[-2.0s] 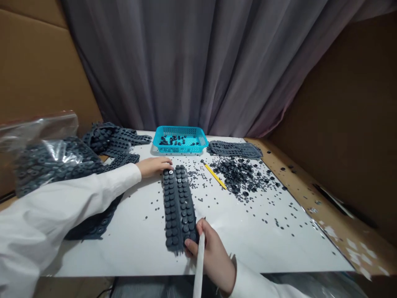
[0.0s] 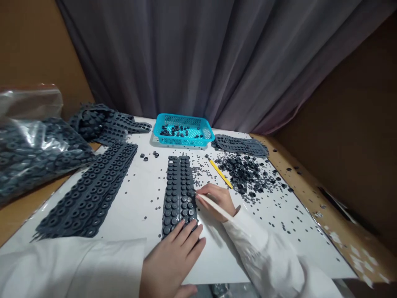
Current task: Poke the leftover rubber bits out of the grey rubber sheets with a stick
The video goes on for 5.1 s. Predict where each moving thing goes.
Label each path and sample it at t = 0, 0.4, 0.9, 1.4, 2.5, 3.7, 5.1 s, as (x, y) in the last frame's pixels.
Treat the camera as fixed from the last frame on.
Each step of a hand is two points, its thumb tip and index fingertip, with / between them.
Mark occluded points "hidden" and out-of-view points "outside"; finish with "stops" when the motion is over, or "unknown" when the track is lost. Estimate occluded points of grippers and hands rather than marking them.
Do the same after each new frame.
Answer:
white stick: (218, 209) (227, 207) (220, 191) (211, 188) (222, 216) (222, 218) (214, 215)
left hand: (202, 296)/(206, 244) (198, 293)/(206, 245) (197, 291)/(215, 269) (197, 289)/(214, 269) (199, 288)/(210, 265) (200, 280)/(209, 264) (200, 271)/(209, 263)
right hand: (197, 196)/(195, 195) (198, 194)/(194, 191) (199, 203)/(198, 204) (207, 197)/(200, 183) (198, 204)/(197, 204) (200, 204)/(196, 202) (199, 196)/(192, 188)

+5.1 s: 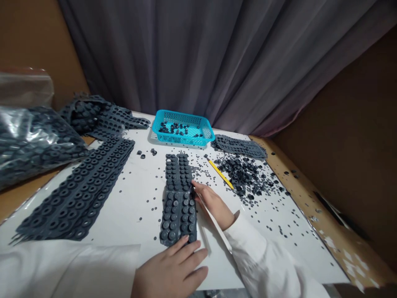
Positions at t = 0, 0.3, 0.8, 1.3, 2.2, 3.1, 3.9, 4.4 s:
white stick: (212, 218) (219, 200) (227, 193) (223, 198) (224, 234) (233, 243) (232, 220) (237, 242)
left hand: (196, 275)/(205, 267) (198, 279)/(206, 269) (201, 275)/(203, 270) (201, 273)/(201, 269) (191, 276)/(200, 261) (192, 281)/(202, 263) (190, 285)/(201, 264) (189, 285)/(201, 263)
right hand: (197, 197)/(191, 189) (204, 186)/(202, 182) (212, 179)/(204, 173) (205, 195)/(198, 189) (196, 219)/(191, 211) (201, 234)/(195, 225) (210, 200)/(206, 193) (204, 238)/(197, 229)

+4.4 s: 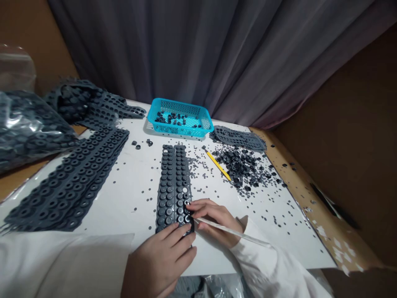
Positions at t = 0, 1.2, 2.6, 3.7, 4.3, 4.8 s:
white stick: (232, 232) (233, 230) (233, 230) (233, 235) (234, 237) (235, 243)
left hand: (184, 270)/(196, 251) (190, 259)/(194, 255) (183, 263)/(193, 255) (181, 267)/(193, 254) (179, 263)/(192, 254) (181, 262)/(193, 255)
right hand: (198, 228)/(192, 219) (202, 233)/(194, 226) (203, 239)/(198, 235) (203, 235)/(198, 224) (204, 241)/(201, 237) (205, 239)/(198, 235)

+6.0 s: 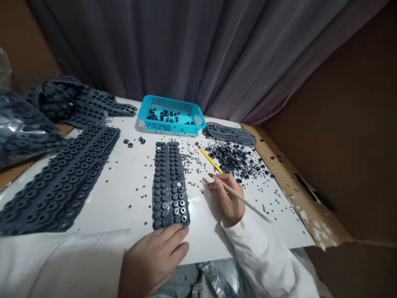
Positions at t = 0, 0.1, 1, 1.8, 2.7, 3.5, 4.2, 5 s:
white stick: (239, 197) (243, 192) (208, 188) (205, 177) (208, 174) (206, 175) (207, 175) (218, 164)
left hand: (180, 255)/(189, 247) (181, 254)/(188, 248) (182, 248)/(187, 247) (180, 254)/(186, 250) (178, 259)/(186, 250) (178, 263)/(189, 250) (179, 267)/(188, 250) (174, 229)/(175, 235)
right hand: (216, 180)/(215, 181) (218, 173)/(217, 175) (185, 182)/(184, 181) (186, 172)/(186, 171) (192, 164)/(190, 165) (185, 171)/(184, 170) (189, 161)/(188, 160) (199, 154)/(198, 157)

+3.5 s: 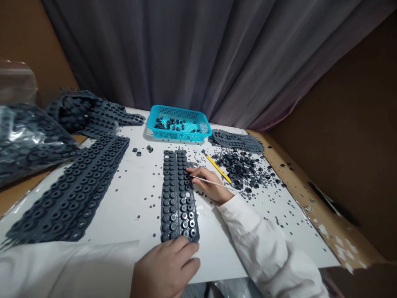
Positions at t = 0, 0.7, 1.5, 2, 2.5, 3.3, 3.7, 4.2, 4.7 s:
white stick: (215, 184) (215, 183) (227, 172) (229, 170) (214, 181) (213, 183) (212, 177) (211, 177) (214, 171)
left hand: (187, 279)/(199, 265) (189, 284)/(198, 265) (182, 240)/(184, 247) (182, 239)/(183, 248) (183, 242)/(184, 250) (181, 251)/(185, 252) (182, 252)/(186, 252) (182, 252)/(186, 252) (181, 247)/(186, 252)
right hand: (193, 180)/(192, 178) (197, 168)/(195, 168) (206, 162)/(206, 164) (207, 161)/(207, 166) (192, 177)/(192, 178) (195, 167)/(194, 165) (192, 173)/(191, 172) (191, 172)/(191, 171) (197, 162)/(196, 162)

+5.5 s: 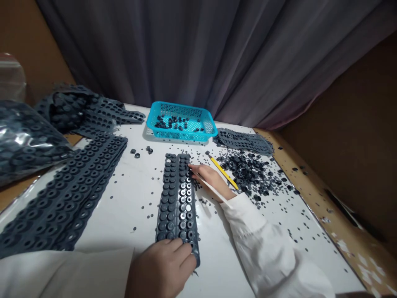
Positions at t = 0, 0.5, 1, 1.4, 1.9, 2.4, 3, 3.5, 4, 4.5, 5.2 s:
white stick: (214, 190) (215, 180) (213, 185) (212, 186) (215, 174) (210, 179) (226, 165) (211, 167) (212, 172) (211, 174) (210, 177)
right hand: (193, 176)/(188, 174) (193, 173)/(191, 172) (191, 176)/(189, 174) (196, 167)/(193, 165) (194, 168)/(192, 167) (190, 167)/(187, 164) (207, 152)/(206, 153) (193, 163)/(193, 162) (191, 164)/(191, 164) (191, 164)/(189, 163) (196, 158)/(194, 159)

